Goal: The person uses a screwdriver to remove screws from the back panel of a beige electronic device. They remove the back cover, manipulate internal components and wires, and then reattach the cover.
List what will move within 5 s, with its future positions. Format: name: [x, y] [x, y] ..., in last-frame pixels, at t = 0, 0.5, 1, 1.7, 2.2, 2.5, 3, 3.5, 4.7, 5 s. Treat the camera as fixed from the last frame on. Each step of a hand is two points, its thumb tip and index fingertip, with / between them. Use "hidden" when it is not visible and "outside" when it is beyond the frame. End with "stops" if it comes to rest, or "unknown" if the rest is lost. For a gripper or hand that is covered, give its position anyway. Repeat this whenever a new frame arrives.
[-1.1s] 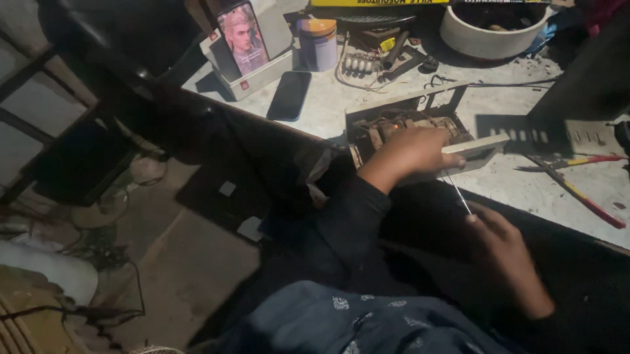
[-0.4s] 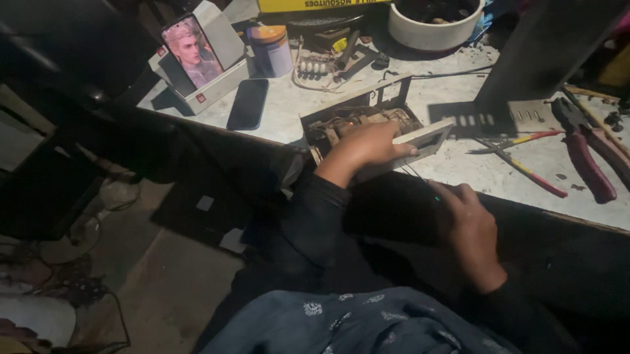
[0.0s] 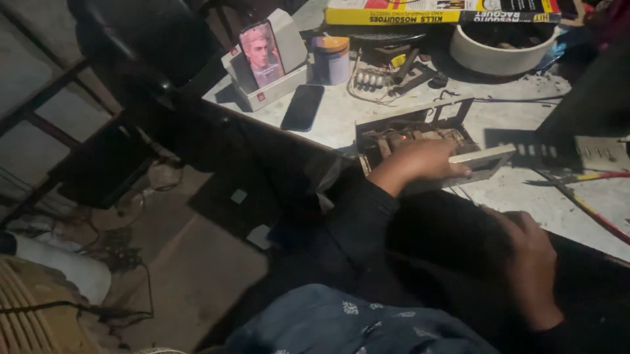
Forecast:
right hand: [490, 237]/[493, 210] [495, 235]/[505, 217] [494, 237]/[504, 222] [490, 238]/[503, 219] [489, 242]/[504, 221] [491, 236]/[501, 218] [492, 238]/[503, 220] [494, 242]/[498, 217] [488, 232]/[503, 219] [490, 242]/[496, 219]

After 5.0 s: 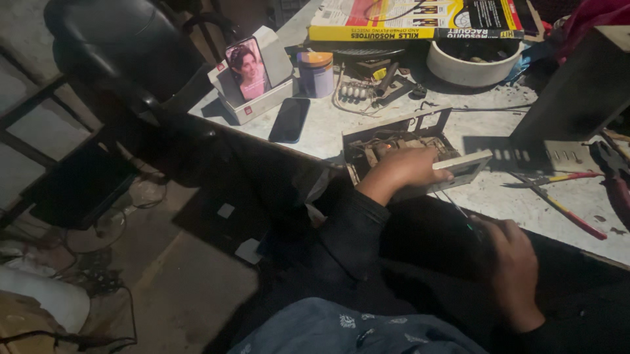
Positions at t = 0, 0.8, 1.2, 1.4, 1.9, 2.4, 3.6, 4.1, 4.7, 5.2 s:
green-handled screwdriver: [469, 222] [471, 224] [469, 224] [471, 219] [470, 218] [472, 220] [470, 220] [470, 220] [487, 218] [489, 224]
left hand: [449, 178]/[432, 161] [449, 179]/[431, 159] [450, 179]/[430, 162] [449, 178]/[432, 161] [450, 176]/[435, 157] [448, 176]/[428, 150] [450, 175]/[454, 145] [450, 172]/[441, 140] [449, 177]/[441, 146] [465, 171]/[463, 153]
right hand: [475, 244]/[480, 221] [472, 232]/[483, 220] [470, 232]/[477, 216] [476, 240]/[475, 215] [476, 237]/[481, 216] [471, 232]/[478, 215] [472, 228]/[483, 217] [473, 238]/[477, 217] [486, 228]/[494, 213] [493, 229]/[494, 217]

